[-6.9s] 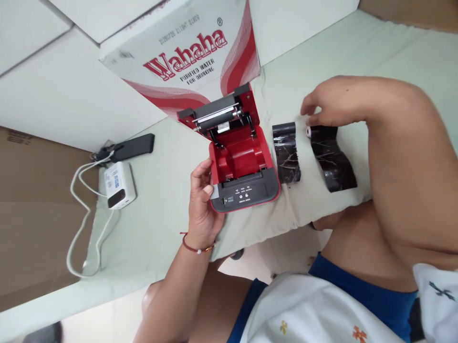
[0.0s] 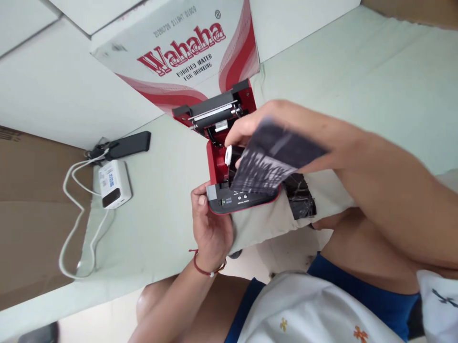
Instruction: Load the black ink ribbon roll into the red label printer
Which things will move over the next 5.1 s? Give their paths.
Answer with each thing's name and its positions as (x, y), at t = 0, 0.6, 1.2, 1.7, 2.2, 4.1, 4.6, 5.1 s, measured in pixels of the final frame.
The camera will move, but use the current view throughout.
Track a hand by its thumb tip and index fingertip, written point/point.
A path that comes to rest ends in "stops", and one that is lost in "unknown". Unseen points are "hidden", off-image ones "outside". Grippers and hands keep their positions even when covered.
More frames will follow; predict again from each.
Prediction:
black ribbon roll with long tail: (254, 159) (250, 196) (232, 192) (247, 190) (245, 181) (245, 208) (245, 208) hidden
left hand: (198, 195)/(211, 190) (241, 219)/(239, 202) (228, 223)/(224, 202) (240, 220)/(247, 206) (244, 225)/(247, 206) (195, 194)/(209, 173) (209, 188)/(171, 149) (215, 189)/(187, 148)
right hand: (240, 158)/(232, 160) (237, 162)/(238, 168) (228, 90)/(218, 94) (245, 165)/(247, 168) (247, 163)/(241, 165) unknown

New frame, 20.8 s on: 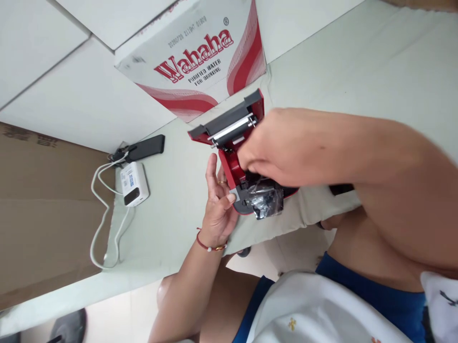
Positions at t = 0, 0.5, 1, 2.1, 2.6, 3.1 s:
red and black label printer: (247, 170) (246, 167) (254, 165) (250, 169) (245, 165) (245, 160)
black ribbon roll with short tail: hidden (260, 178) (302, 131) (312, 186) stops
black ribbon roll with long tail: (341, 189) (341, 189) (341, 189) (276, 167) (262, 180) (266, 185)
left hand: (238, 193)/(214, 153) (238, 194)/(219, 155) (235, 193)/(218, 157) (236, 192)/(218, 157) (236, 194)/(219, 157) (260, 219)/(267, 202)

